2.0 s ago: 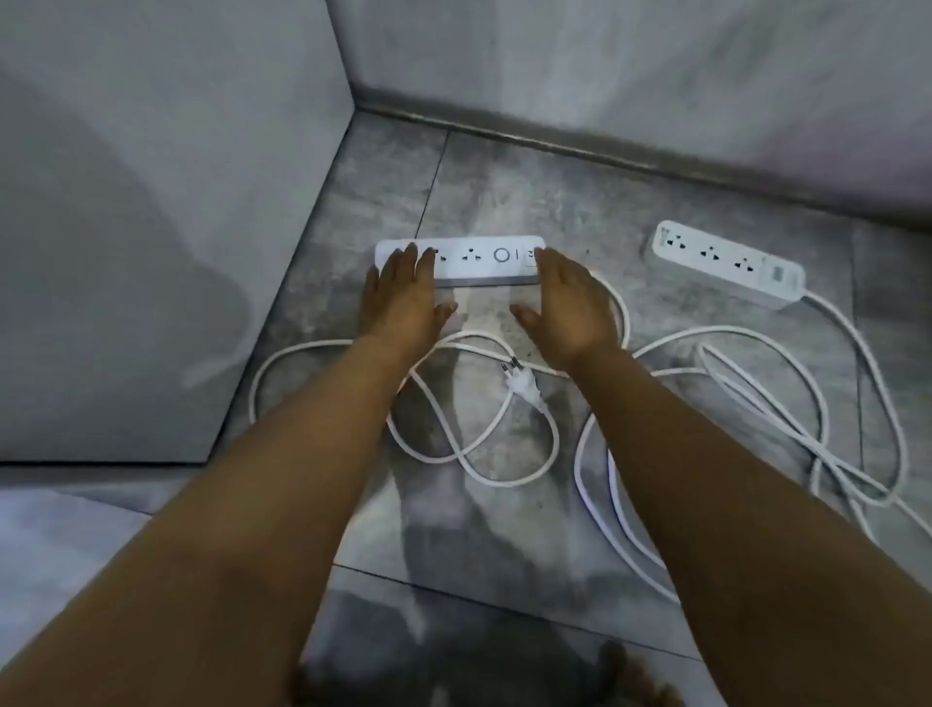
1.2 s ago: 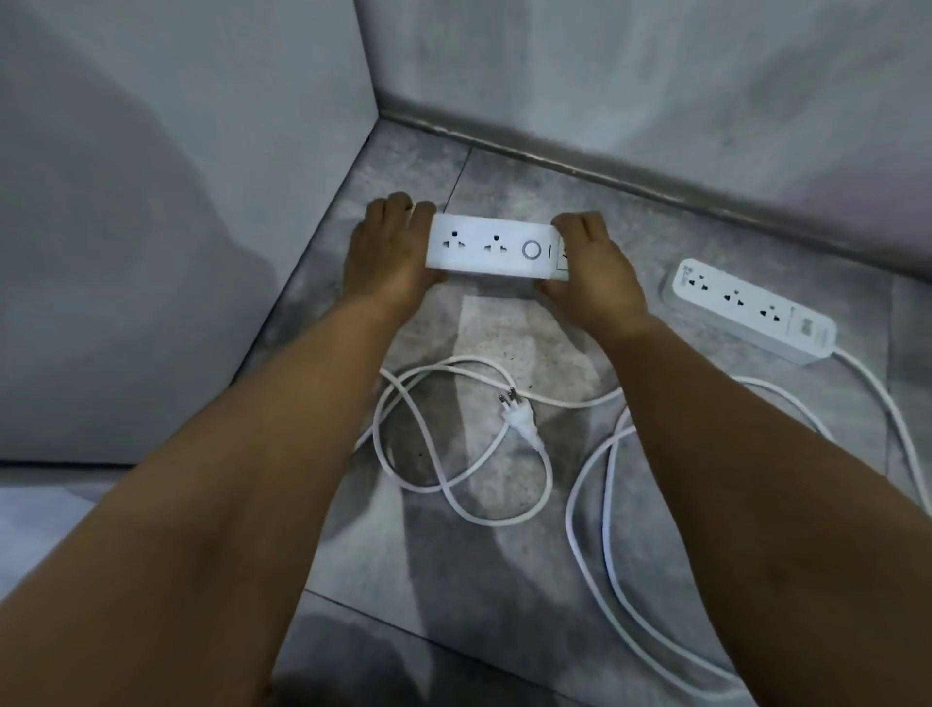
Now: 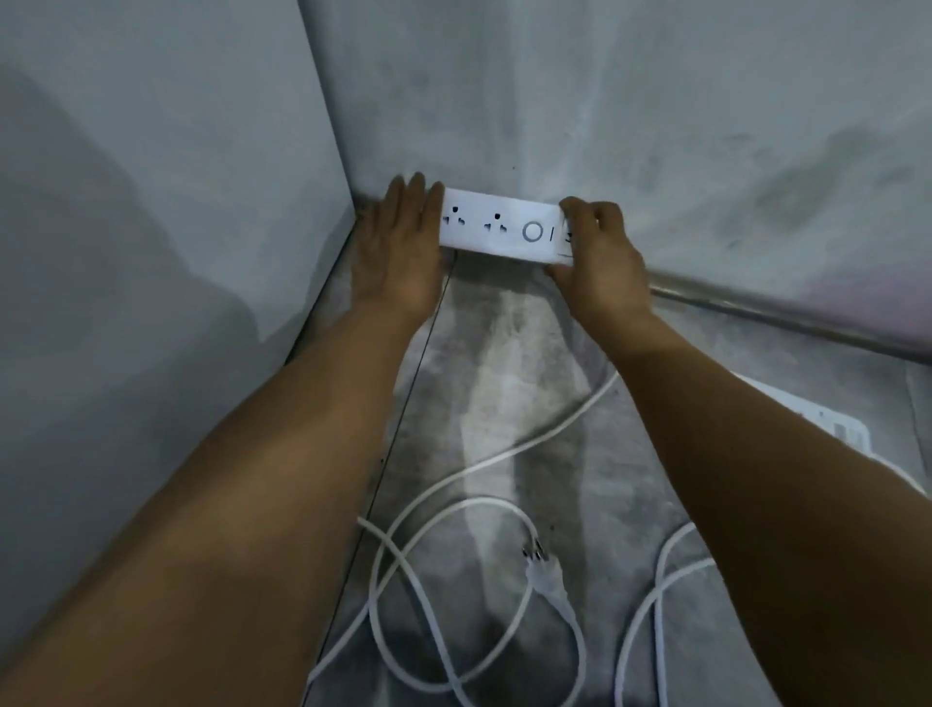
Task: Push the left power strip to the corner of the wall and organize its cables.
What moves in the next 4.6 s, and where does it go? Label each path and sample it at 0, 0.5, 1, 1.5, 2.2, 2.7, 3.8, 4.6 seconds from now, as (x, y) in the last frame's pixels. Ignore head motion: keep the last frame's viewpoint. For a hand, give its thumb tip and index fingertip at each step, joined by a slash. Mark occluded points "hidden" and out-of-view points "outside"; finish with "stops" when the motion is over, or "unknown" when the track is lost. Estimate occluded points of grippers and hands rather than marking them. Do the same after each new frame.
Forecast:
white power strip with round button: (481, 224) (464, 245) (463, 242) (456, 242) (462, 282) stops
white power cord with plug: (459, 576) (459, 576) (459, 576) (459, 576) (459, 576) (459, 576) (495, 495) (571, 365)
left hand: (432, 249)/(430, 183) (455, 281)/(434, 234) (474, 293)/(437, 233) (463, 292)/(429, 236) (483, 334)/(446, 278) (493, 509)/(463, 436) (582, 533)/(534, 545) (527, 404)/(500, 436)
right hand: (552, 263)/(566, 203) (521, 285)/(533, 242) (516, 307)/(536, 272) (506, 305)/(528, 262) (537, 360)/(551, 310) (547, 542)/(563, 485) (648, 489)/(635, 464) (835, 335)/(835, 352)

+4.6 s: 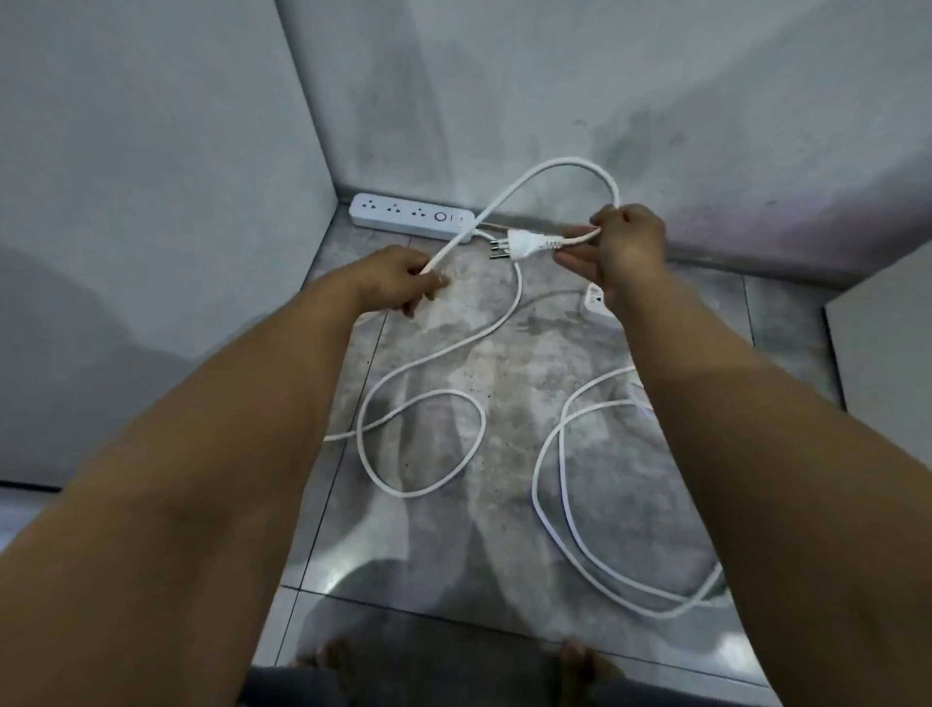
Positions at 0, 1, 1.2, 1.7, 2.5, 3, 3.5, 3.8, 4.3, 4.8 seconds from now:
white power cord with plug: (488, 277) (484, 280) (478, 275) (468, 341) (478, 277) (485, 278) (502, 230) (534, 182) (560, 188) (519, 194)
left hand: (445, 278)/(431, 296) (480, 223)/(481, 279) (471, 227)/(476, 234) (509, 278)/(490, 293) (454, 204)/(451, 222) (475, 212)/(476, 241) (447, 188)/(483, 269) (467, 228)/(496, 319) (493, 239)/(508, 259) (436, 152)/(497, 198)
right hand: (601, 218)/(592, 222) (528, 256)/(518, 233) (490, 282)/(493, 282) (491, 299)/(486, 257) (516, 298)/(516, 307) (507, 260)/(514, 268) (544, 216)/(539, 218) (579, 189)/(577, 177) (590, 214)/(579, 198) (495, 227)/(490, 241)

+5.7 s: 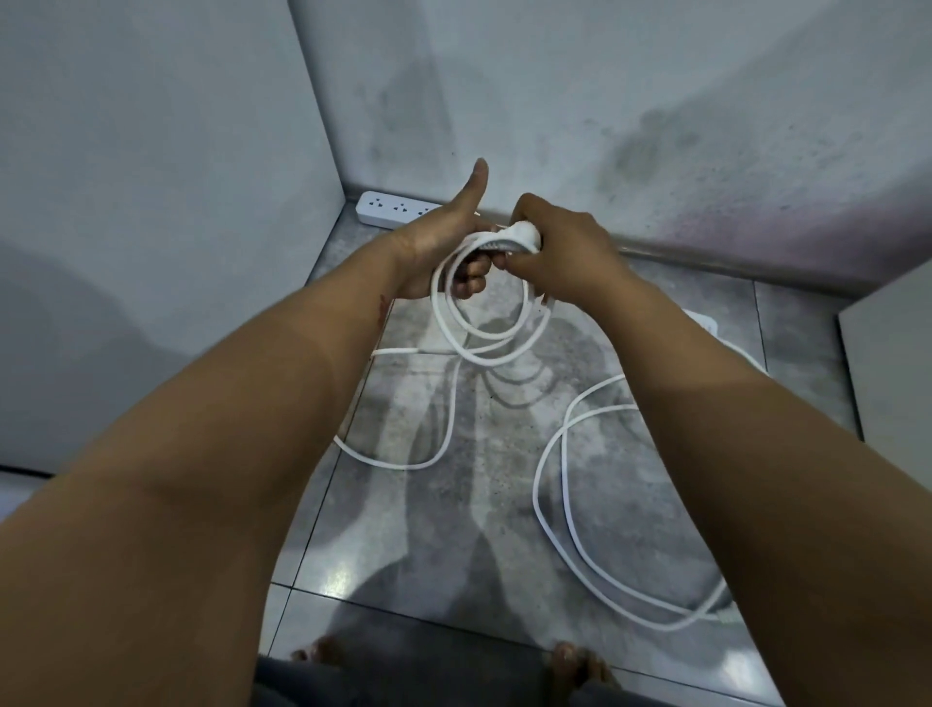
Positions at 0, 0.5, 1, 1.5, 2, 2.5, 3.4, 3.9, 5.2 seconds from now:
white power cord with plug: (491, 299) (505, 210) (543, 215) (499, 243) (485, 286) (526, 276) (490, 260) (515, 261) (561, 200)
left hand: (492, 165)/(504, 262) (468, 202)/(505, 289) (481, 184)/(509, 239) (481, 195)/(481, 224) (477, 211)/(460, 246) (513, 201)/(494, 245) (460, 183)/(448, 208) (472, 172)/(513, 236) (499, 211)/(536, 247)
right hand: (492, 254)/(516, 232) (552, 180)/(571, 170) (586, 222)/(605, 223) (512, 276)/(525, 280) (550, 259)/(563, 278) (560, 252)/(548, 260) (511, 299)/(509, 277) (547, 239)/(543, 247) (564, 235)/(552, 232)

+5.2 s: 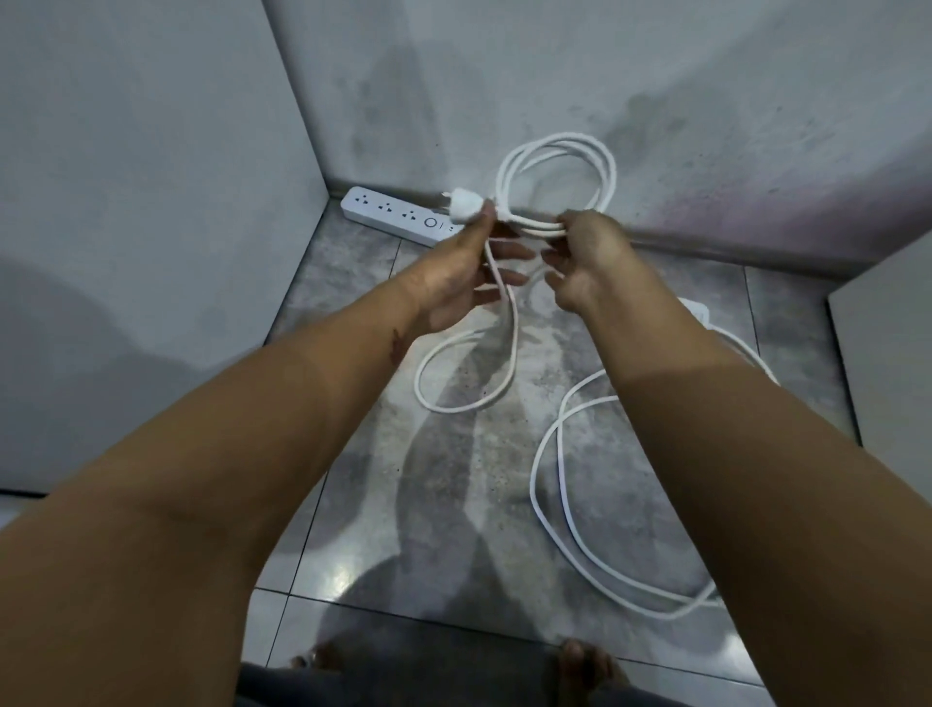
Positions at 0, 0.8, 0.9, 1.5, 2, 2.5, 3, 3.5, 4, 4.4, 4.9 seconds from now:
white power cord with plug: (550, 189) (498, 316) (496, 311) (522, 269) (497, 309) (498, 310) (516, 311) (500, 313) (500, 323) (505, 330) (530, 300)
left hand: (487, 203)/(526, 239) (499, 192)/(495, 262) (492, 204)/(495, 267) (454, 255)/(469, 310) (475, 280)/(462, 286) (470, 265)/(468, 277) (486, 268)/(489, 288) (472, 267)/(480, 283) (491, 266)/(487, 288) (466, 251)/(493, 303) (455, 355)/(436, 332)
right hand: (554, 226)/(542, 223) (495, 258)/(498, 197) (495, 270)/(504, 237) (558, 272)/(551, 272) (509, 334)/(502, 338) (541, 307)/(531, 330) (568, 284)/(547, 298) (501, 316)/(503, 329) (502, 334)/(512, 319) (521, 294)/(517, 304) (555, 284)/(552, 287)

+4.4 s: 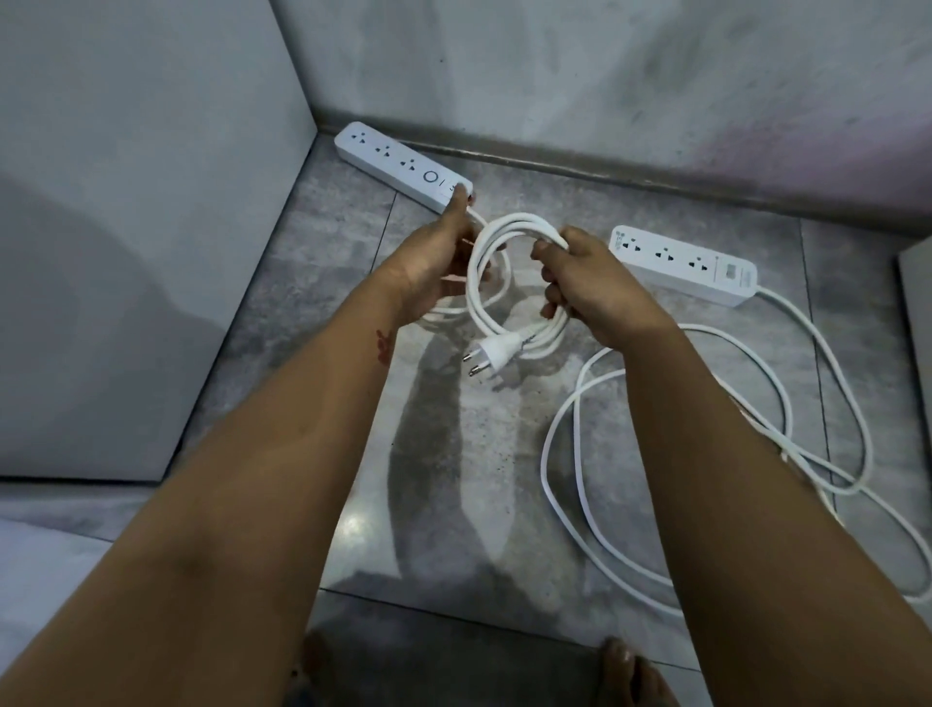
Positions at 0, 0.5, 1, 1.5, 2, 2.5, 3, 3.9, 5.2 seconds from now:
white power strip with round button: (403, 168) (403, 168) (403, 168) (391, 181) (386, 180) (386, 180) (386, 180) (404, 179) (405, 148)
white power cord with plug: (517, 287) (548, 252) (542, 278) (574, 237) (574, 247) (541, 209) (503, 225) (479, 236) (487, 188)
left hand: (471, 188)/(502, 255) (458, 316)/(437, 290) (429, 228)/(429, 206) (479, 227)/(455, 261) (467, 194)/(467, 200) (479, 160)/(514, 197) (468, 203)/(466, 202) (453, 223)/(432, 225) (461, 205)/(454, 202)
right hand: (538, 243)/(532, 255) (580, 231)/(576, 235) (568, 246)/(570, 254) (611, 218)/(606, 224) (607, 243)/(608, 243) (564, 228)/(557, 225) (514, 239)/(495, 241) (495, 247)/(479, 250) (492, 206)/(518, 190)

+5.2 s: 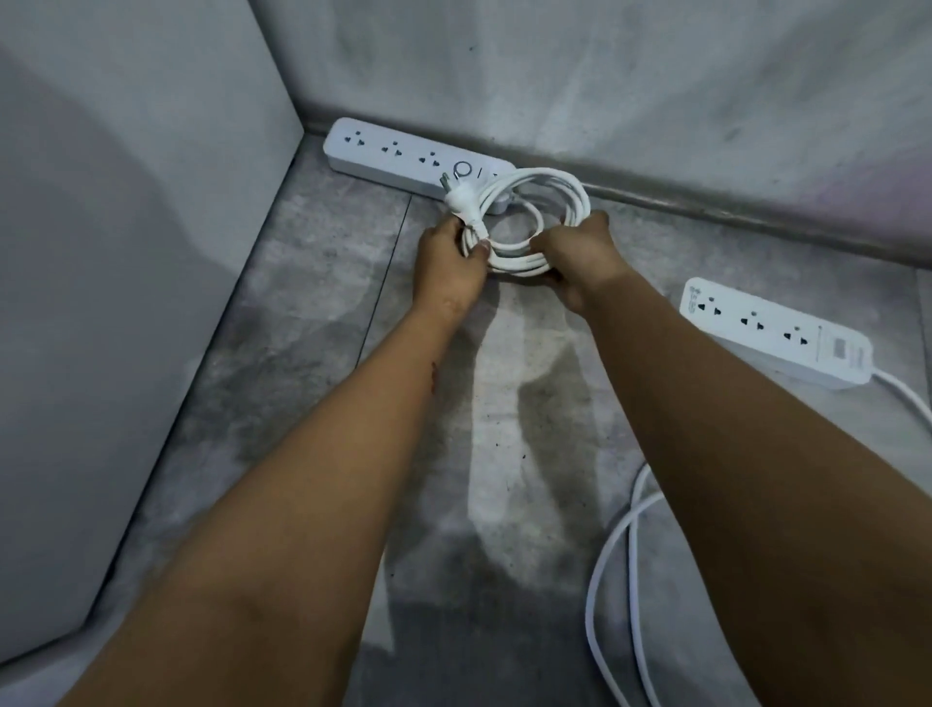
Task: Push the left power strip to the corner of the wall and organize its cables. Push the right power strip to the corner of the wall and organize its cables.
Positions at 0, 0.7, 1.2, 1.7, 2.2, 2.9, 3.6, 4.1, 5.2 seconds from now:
white power strip with rocker switch: (775, 332) (775, 332) (775, 332) (775, 332) (775, 332) (787, 336) (810, 213) (716, 213) (743, 228)
left hand: (489, 243)/(479, 235) (485, 213)/(471, 174) (520, 225)/(516, 161) (556, 249)/(550, 185) (716, 393)/(692, 319) (739, 345)/(754, 270) (721, 244)/(744, 158) (670, 261)/(667, 213) (765, 341)/(734, 271)
right hand: (529, 245)/(561, 220) (536, 220)/(582, 178) (540, 240)/(571, 198) (607, 281)/(639, 231) (797, 458)/(845, 402) (828, 384)/(888, 311) (869, 259)/(901, 197) (760, 254)/(779, 201) (851, 379)/(892, 328)

